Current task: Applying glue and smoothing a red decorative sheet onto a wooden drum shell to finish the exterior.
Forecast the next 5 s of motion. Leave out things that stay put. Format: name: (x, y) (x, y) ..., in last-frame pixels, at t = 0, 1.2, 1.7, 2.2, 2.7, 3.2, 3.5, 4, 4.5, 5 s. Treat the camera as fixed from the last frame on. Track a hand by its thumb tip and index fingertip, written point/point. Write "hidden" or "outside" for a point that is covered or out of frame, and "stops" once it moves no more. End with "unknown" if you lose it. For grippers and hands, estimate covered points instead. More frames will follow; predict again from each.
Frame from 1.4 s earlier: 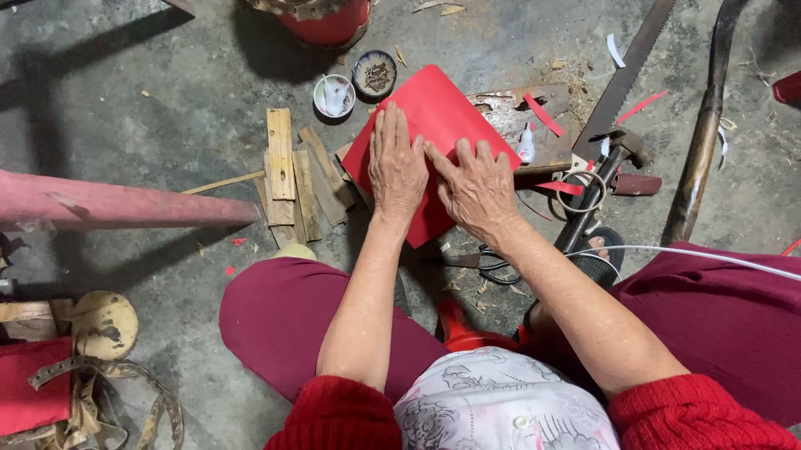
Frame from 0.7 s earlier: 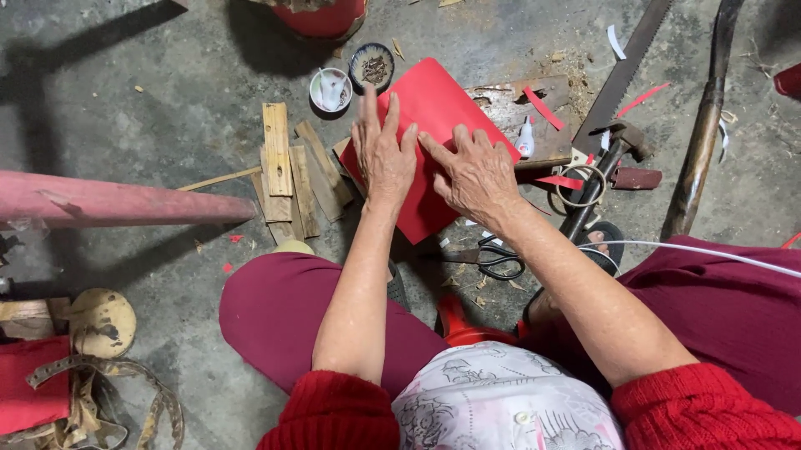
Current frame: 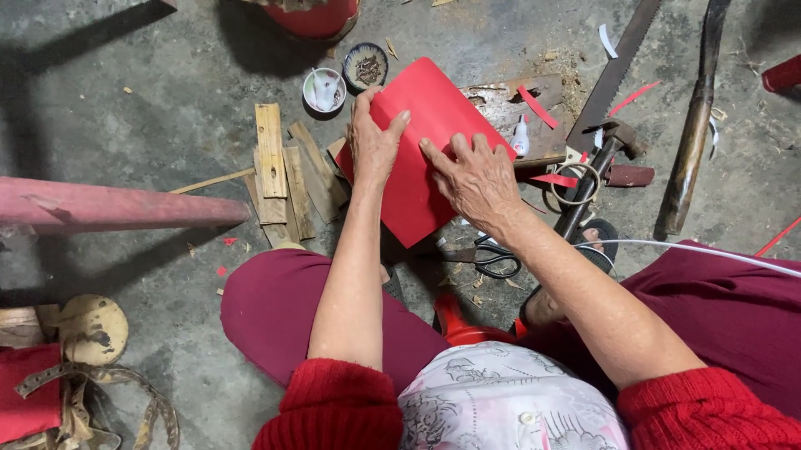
left hand: (404, 116)/(382, 91) (406, 111)/(385, 93) (406, 111)/(385, 91) (408, 109)/(385, 90) (408, 109)/(386, 90) (406, 110)/(385, 89) (408, 109)/(386, 89) (407, 108)/(385, 90) (402, 96)/(387, 87) (377, 87)/(390, 83)
right hand: (437, 173)/(425, 140) (460, 191)/(444, 168) (468, 199)/(456, 182) (480, 221)/(476, 194) (466, 217)/(459, 188) (482, 203)/(465, 188) (458, 218)/(464, 189) (449, 216)/(452, 178) (459, 205)/(451, 178) (457, 202)/(450, 176)

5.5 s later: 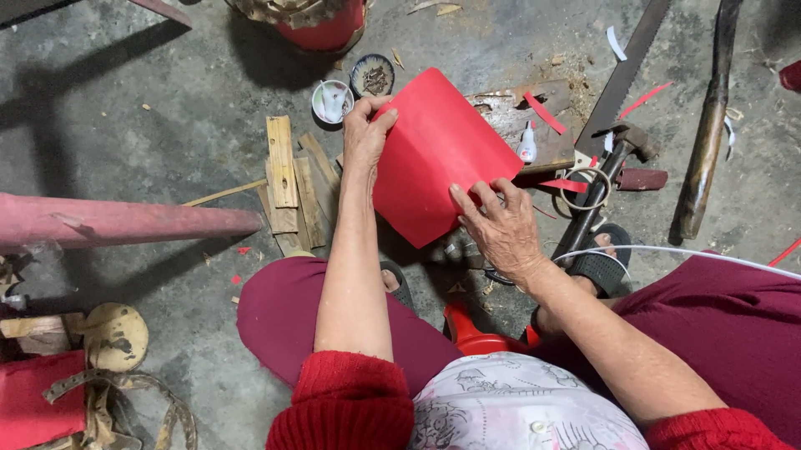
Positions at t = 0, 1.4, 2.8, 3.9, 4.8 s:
left hand: (398, 115)/(395, 101) (391, 105)/(392, 97) (419, 157)/(403, 135) (431, 156)/(404, 124) (430, 156)/(404, 124)
right hand: (461, 213)/(454, 188) (432, 176)/(426, 148) (438, 133)/(401, 115) (459, 158)/(502, 98) (466, 203)/(482, 135)

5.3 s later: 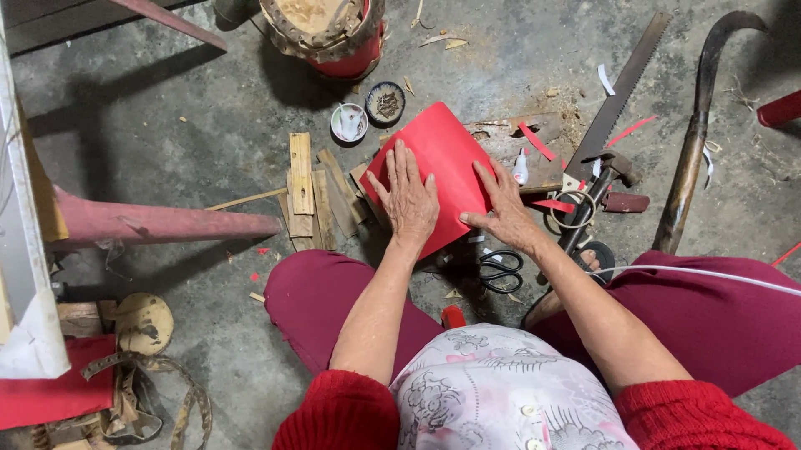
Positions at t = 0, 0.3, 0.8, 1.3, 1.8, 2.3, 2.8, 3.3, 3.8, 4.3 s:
left hand: (431, 177)/(408, 149) (430, 176)/(409, 145) (419, 165)/(410, 140) (403, 146)/(395, 126) (405, 144)/(397, 125) (405, 144)/(398, 126) (405, 144)/(399, 126) (405, 142)/(398, 125) (407, 146)/(388, 144) (406, 148)/(398, 134)
right hand: (459, 220)/(473, 163) (458, 220)/(474, 163) (459, 219)/(474, 164) (459, 221)/(474, 163) (452, 213)/(472, 163) (445, 207)/(473, 161) (454, 221)/(473, 159) (446, 209)/(472, 155) (449, 203)/(473, 155) (451, 202)/(475, 155)

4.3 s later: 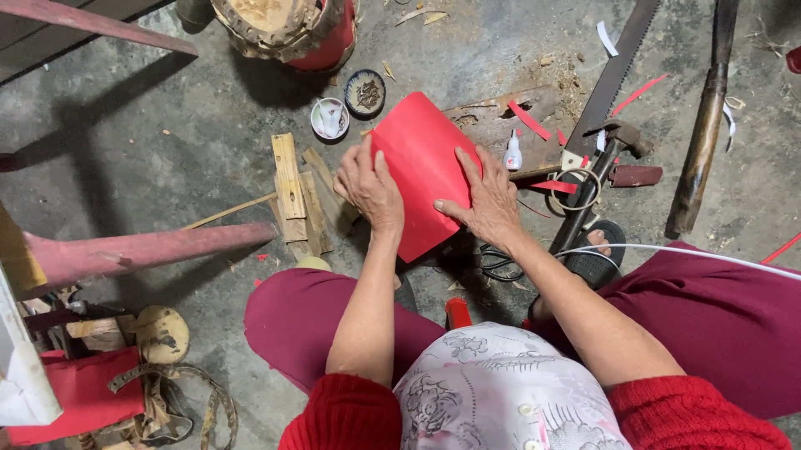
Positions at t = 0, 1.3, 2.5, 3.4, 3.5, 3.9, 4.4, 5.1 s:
drum shell wrapped in red sheet: (422, 174) (424, 165) (435, 166) (448, 172) stops
small white glue bottle: (513, 153) (513, 153) (514, 150) (463, 106) (460, 107) (454, 105) (443, 106) (443, 106)
left hand: (379, 152)/(370, 137) (407, 155)/(403, 134) (421, 140)/(422, 113) (426, 136)/(423, 98) stops
right hand: (434, 205)/(457, 151) (429, 222)/(464, 171) (505, 157)/(524, 155) (466, 111)/(467, 106) (464, 110)/(465, 105) (457, 109)/(460, 104) (448, 114)/(451, 108) (450, 112)/(457, 114)

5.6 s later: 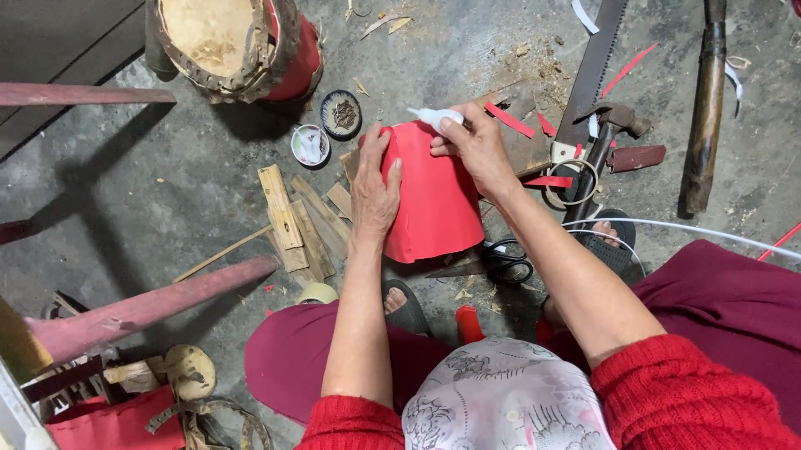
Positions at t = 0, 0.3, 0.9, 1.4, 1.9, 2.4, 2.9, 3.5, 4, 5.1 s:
drum shell wrapped in red sheet: (424, 191) (419, 190) (414, 194) (410, 194) (409, 196) (409, 195) (409, 196) (408, 195) (404, 198) (403, 200)
small white glue bottle: (438, 119) (446, 119) (509, 137) (502, 154) stops
left hand: (398, 160)/(390, 133) (397, 160)/(391, 133) (398, 164)/(393, 137) (400, 163)/(393, 138) (400, 162)/(392, 137) (403, 163)/(393, 147) (396, 170)/(391, 148) (399, 191)/(395, 165) (403, 225)/(393, 193) (407, 225)/(403, 192)
right hand: (443, 119)/(442, 115) (454, 122)/(449, 117) (514, 146)/(516, 142) (505, 159)/(519, 152) (428, 151)/(394, 139) (434, 154)/(395, 130) (432, 163)/(396, 140) (438, 173)/(400, 145) (436, 174)/(401, 152) (428, 169)/(395, 142)

